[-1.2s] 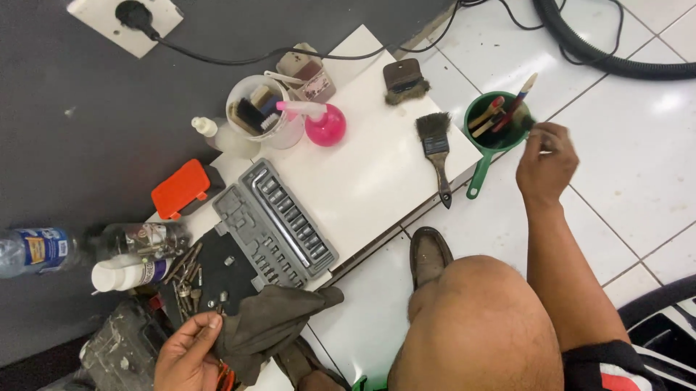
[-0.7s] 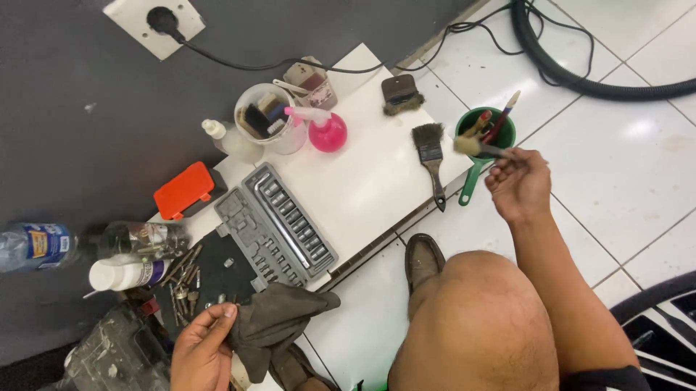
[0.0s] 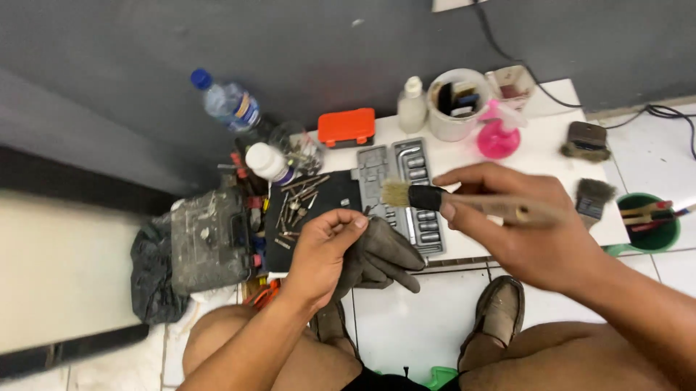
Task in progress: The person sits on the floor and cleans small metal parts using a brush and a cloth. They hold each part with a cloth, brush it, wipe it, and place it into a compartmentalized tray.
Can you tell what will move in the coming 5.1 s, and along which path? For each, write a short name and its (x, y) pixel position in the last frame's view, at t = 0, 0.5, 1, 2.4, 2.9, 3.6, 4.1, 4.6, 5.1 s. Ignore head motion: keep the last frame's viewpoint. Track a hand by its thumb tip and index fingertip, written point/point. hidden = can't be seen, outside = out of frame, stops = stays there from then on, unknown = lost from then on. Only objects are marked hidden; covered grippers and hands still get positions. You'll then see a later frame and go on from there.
round wooden-handled brush with pale bristles: (465, 202) (418, 233) (405, 238) (409, 245) (412, 245) (418, 244) (407, 249) (407, 241) (410, 247)
dark gray cloth glove: (375, 258) (351, 256) (357, 255) (350, 251) stops
small dark metal bit: (367, 212) (349, 208) hidden hidden (340, 204) stops
left hand: (361, 219)/(367, 224) (347, 214)/(352, 222) (349, 213)/(353, 214) (337, 209)/(348, 223) (333, 206)/(347, 226) (331, 207)/(346, 226) (332, 206)/(357, 216) (330, 206)/(346, 219) (330, 204)/(344, 220)
right hand: (444, 209)/(441, 185) (407, 243)/(400, 223) (394, 246)/(385, 230) (400, 254)/(388, 236) (404, 251)/(391, 236) (408, 251)/(394, 233) (401, 260)/(387, 244) (404, 249)/(387, 237) (400, 256)/(389, 240)

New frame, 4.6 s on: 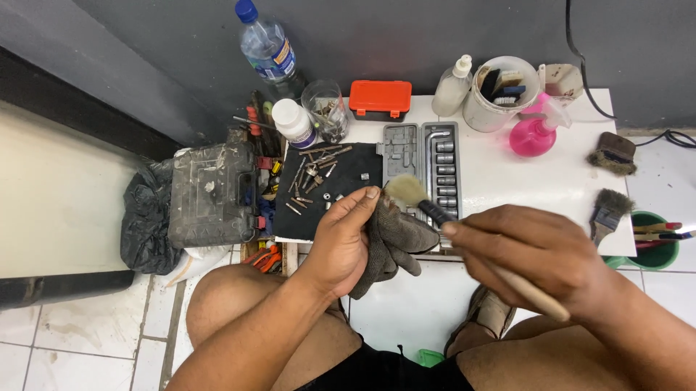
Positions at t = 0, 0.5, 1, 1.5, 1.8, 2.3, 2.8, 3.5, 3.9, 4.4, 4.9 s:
round wooden-handled brush with pale bristles: (469, 239) (475, 246) (467, 244) (482, 241) (484, 242) (472, 242) (491, 237) (487, 240) (487, 243) (475, 243) (486, 246)
small dark metal bit: (383, 192) (383, 193) (386, 193) (389, 192) (390, 190) (393, 197) (396, 191) (393, 189) (397, 197) stops
left hand: (377, 192)/(392, 208) (376, 190)/(389, 209) (383, 194)/(401, 204) (383, 193)/(389, 213) (383, 193)/(385, 214) (390, 197)/(392, 212) (391, 199)/(391, 212) stops
right hand: (462, 247)/(448, 232) (461, 254)/(452, 236) (460, 255)/(444, 233) (469, 247)/(461, 226) (470, 245)/(462, 228) (465, 249)/(451, 229) (477, 244)/(468, 221) (475, 247)/(463, 224) (473, 249)/(460, 226) (469, 253)/(452, 234) (476, 255)/(461, 229)

